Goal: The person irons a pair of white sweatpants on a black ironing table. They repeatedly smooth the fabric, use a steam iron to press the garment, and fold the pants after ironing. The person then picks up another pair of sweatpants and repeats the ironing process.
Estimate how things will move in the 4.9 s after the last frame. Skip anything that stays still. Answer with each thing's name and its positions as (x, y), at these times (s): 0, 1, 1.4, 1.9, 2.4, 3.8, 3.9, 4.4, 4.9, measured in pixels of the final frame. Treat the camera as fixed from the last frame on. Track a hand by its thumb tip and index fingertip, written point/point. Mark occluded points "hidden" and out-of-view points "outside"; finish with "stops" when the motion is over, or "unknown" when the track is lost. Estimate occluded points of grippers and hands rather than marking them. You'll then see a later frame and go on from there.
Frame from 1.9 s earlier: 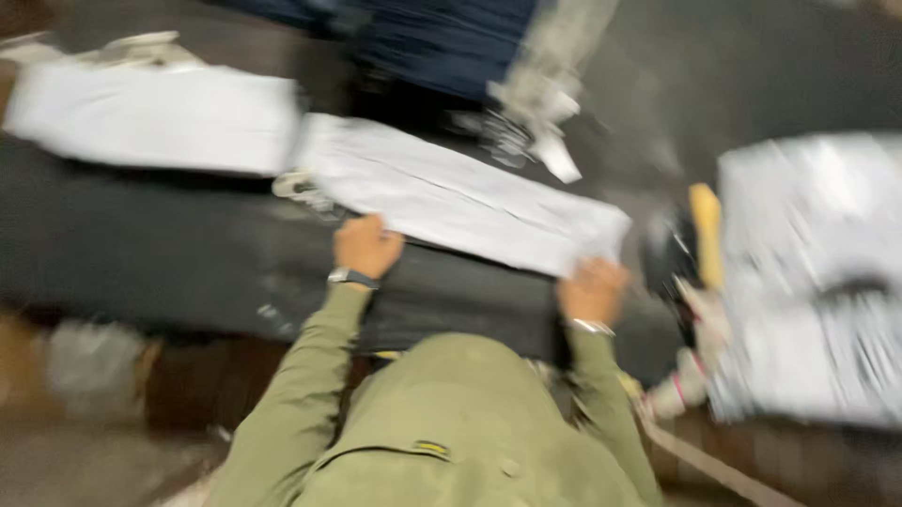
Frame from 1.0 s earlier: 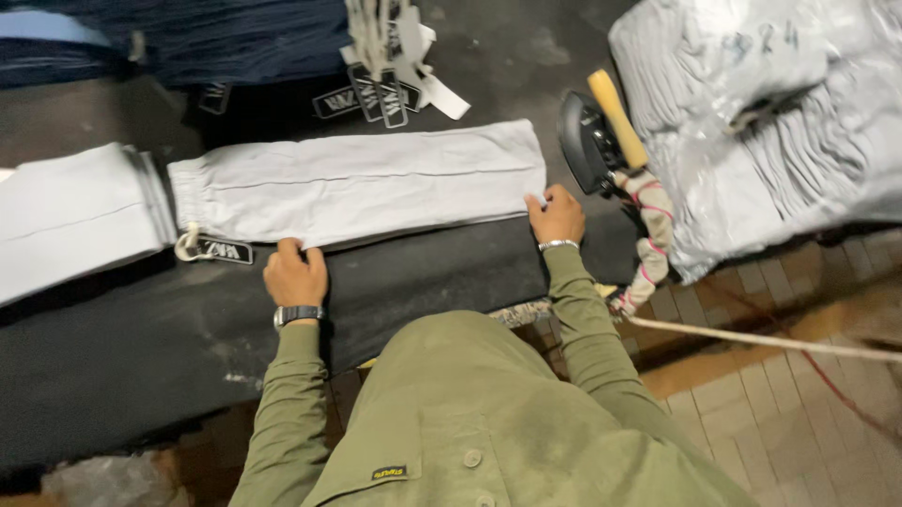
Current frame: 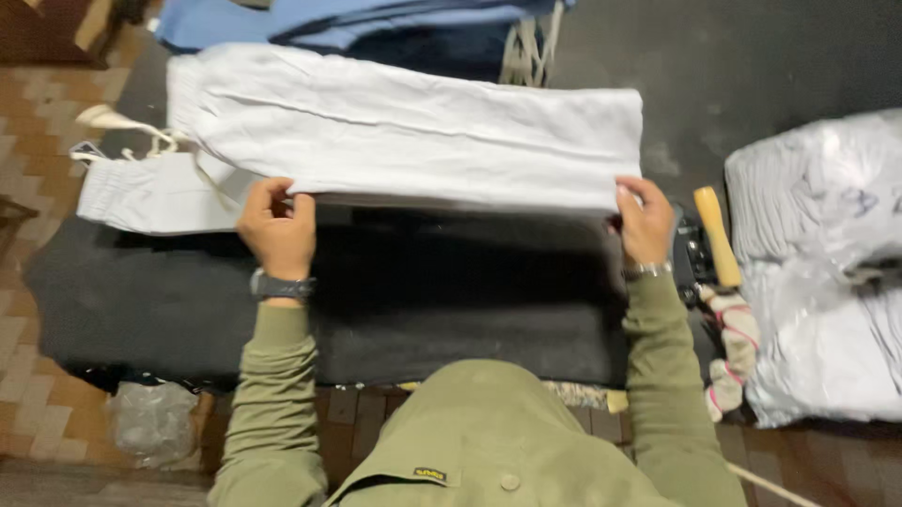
white drawstring sweatpants: (409, 134) (471, 217) (471, 217) (471, 217) (470, 217) (449, 220) (446, 222) stops
black steam iron with wooden handle: (700, 251) (700, 251) (699, 225) (601, 230) (566, 236) (495, 217) (491, 220) (482, 213) (480, 215)
left hand: (297, 196)/(289, 189) (419, 270)/(412, 267) (421, 269)/(412, 269) (420, 270)/(413, 268) (346, 206)/(314, 200) (337, 215)/(330, 208) (338, 213)/(325, 206) (351, 164)/(343, 152) (363, 151)/(352, 156)
right hand: (620, 192)/(617, 187) (636, 218)/(672, 180) (704, 223)/(737, 217) (613, 236)/(630, 217) (580, 238)/(594, 227) (507, 227)/(518, 214) (509, 217)/(515, 214) (495, 209)/(499, 208) (494, 213)/(500, 209)

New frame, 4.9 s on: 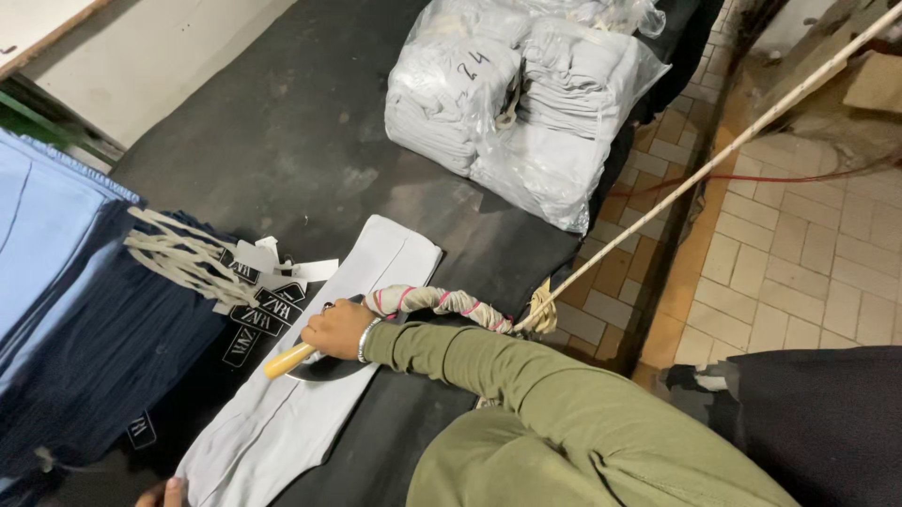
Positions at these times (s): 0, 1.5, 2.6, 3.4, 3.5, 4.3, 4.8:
white drawstring sweatpants: (303, 397) (294, 398) (324, 381) (293, 371) (295, 364) (279, 390) (279, 390)
black steam iron with wooden handle: (310, 359) (299, 357) (221, 414) (244, 494) (245, 454) (297, 459) (399, 213)
left hand: (164, 445)/(161, 459) (228, 422)/(218, 426) outside outside outside outside outside
right hand: (317, 344)/(317, 338) (319, 337)/(314, 323) (257, 377)/(237, 365) (278, 456)/(267, 451) (282, 424)/(268, 417) (326, 424)/(304, 422) (409, 209)/(415, 183)

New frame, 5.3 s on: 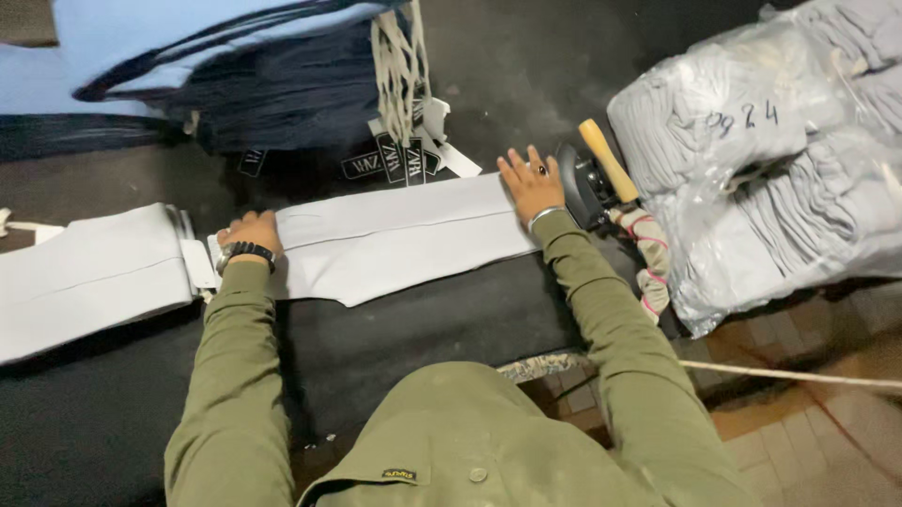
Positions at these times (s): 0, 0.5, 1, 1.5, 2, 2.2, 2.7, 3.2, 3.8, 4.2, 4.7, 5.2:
white drawstring sweatpants: (383, 237) (342, 189) (389, 239) (393, 237) (396, 243) (397, 243) (390, 238) stops
black steam iron with wooden handle: (592, 176) (592, 176) (592, 176) (592, 176) (592, 176) (592, 176) (592, 176) (592, 176) (597, 193) (525, 222) (476, 196) (416, 200)
left hand: (273, 241)/(269, 216) (181, 278)/(183, 274) (220, 289)/(199, 284) (223, 290)/(204, 294) (307, 291)/(301, 287) (328, 297)/(327, 292) (314, 301)/(312, 297) (313, 305)/(312, 297) (312, 305)/(311, 293) (309, 311)/(311, 298) (231, 289)/(215, 287) (239, 299)/(222, 286)
right hand: (513, 181)/(495, 151) (548, 196)/(543, 190) (565, 232)/(572, 228) (554, 231)/(564, 238) (559, 224)/(567, 228) (568, 222)/(576, 224) (551, 228)/(553, 225) (510, 218)/(521, 187) (605, 185)/(627, 175) (539, 217)/(540, 197) (481, 200)/(496, 183) (431, 200)/(442, 184)

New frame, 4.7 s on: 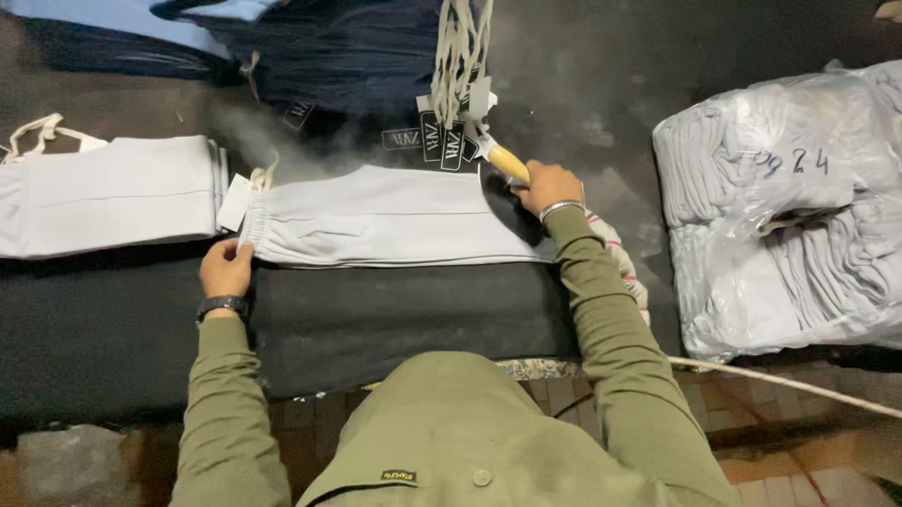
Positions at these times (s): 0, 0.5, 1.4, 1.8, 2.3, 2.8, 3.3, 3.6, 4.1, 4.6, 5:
white drawstring sweatpants: (409, 218) (409, 219) (375, 222) (381, 224) (381, 224) (381, 224) (381, 224) (386, 227) (401, 200) (400, 218) (400, 218)
black steam iron with wooden handle: (510, 187) (456, 179) (382, 170) (399, 168) (391, 169) (393, 172) (396, 177) (385, 174) (283, 226) (468, 204) (563, 202)
left hand: (252, 236)/(237, 231) (258, 247)/(243, 232) (241, 252)/(226, 244) (308, 248)/(308, 264) (314, 245)/(306, 241) (343, 255)/(334, 231) (300, 255)/(300, 242) (239, 247)/(232, 243) (229, 249)/(220, 248) (196, 247)/(192, 254) (233, 244)/(231, 245)
right hand: (512, 195)/(530, 181) (463, 185)/(477, 172) (406, 157)/(406, 151) (423, 157)/(424, 148) (416, 162)/(418, 151) (412, 166)/(420, 152) (409, 173)/(415, 152) (400, 172)/(410, 155) (312, 229)/(308, 207) (476, 209)/(493, 188) (572, 196)/(594, 187)

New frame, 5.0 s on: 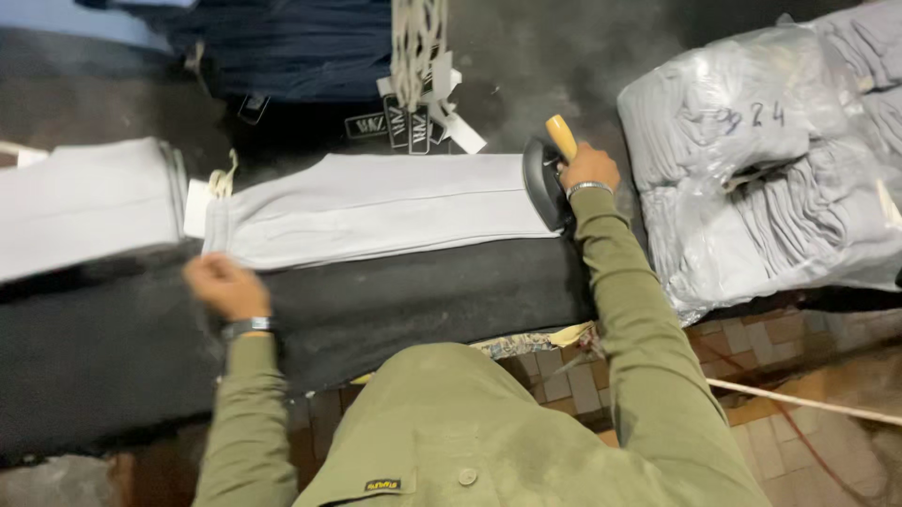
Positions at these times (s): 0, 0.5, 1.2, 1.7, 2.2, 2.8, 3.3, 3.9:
white drawstring sweatpants: (383, 208) (383, 208) (391, 205) (369, 191) (334, 210) stops
black steam iron with wooden handle: (552, 173) (575, 146) (587, 167) stops
left hand: (213, 249)/(211, 250) (413, 263)/(400, 231) (406, 264)/(397, 243) (375, 213)/(342, 177) (329, 230)/(301, 221) (336, 246)/(317, 236) (338, 241)/(318, 234) (347, 254)/(361, 257)
right hand: (560, 167)/(582, 156) (582, 133)/(601, 103) (535, 210)/(566, 198) (411, 244)/(434, 210) (441, 243)/(434, 206) (387, 202)/(404, 161) (384, 234)/(390, 194) (422, 218)/(421, 211)

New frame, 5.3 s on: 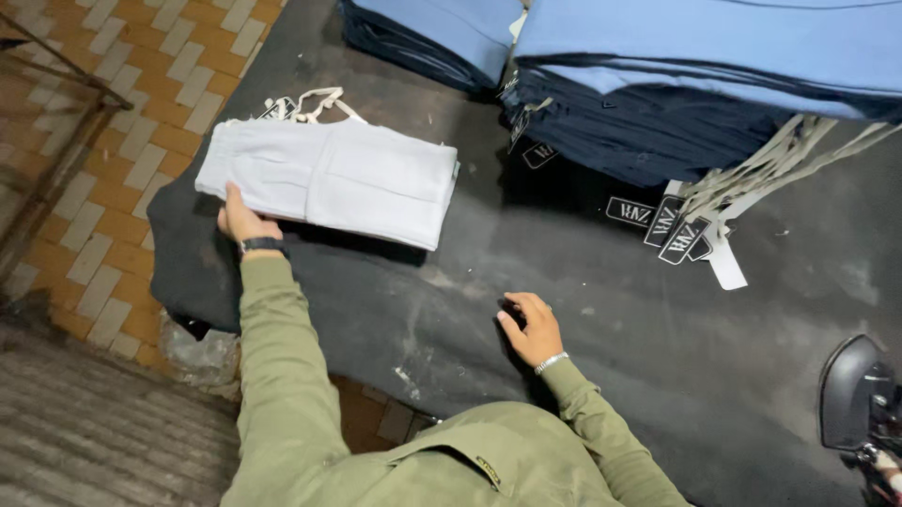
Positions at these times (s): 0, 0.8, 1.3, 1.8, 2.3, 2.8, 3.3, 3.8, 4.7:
black steam iron with wooden handle: (860, 394) (860, 394) (859, 391) (852, 372) outside stops
white drawstring sweatpants: hidden hidden hidden hidden hidden hidden outside outside (731, 354)
left hand: (232, 177)/(220, 182) (253, 196)/(215, 199) (380, 205)/(396, 195) (505, 279)/(474, 260) (550, 324)/(542, 318) (538, 322)/(529, 318) (544, 321)/(536, 316) (564, 321)/(558, 313) (595, 317)/(592, 299)
right hand: (501, 316)/(508, 297) (546, 316)/(553, 303) (835, 394)/(871, 408) (849, 372)/(885, 373) outside outside outside outside (797, 413)/(817, 402)

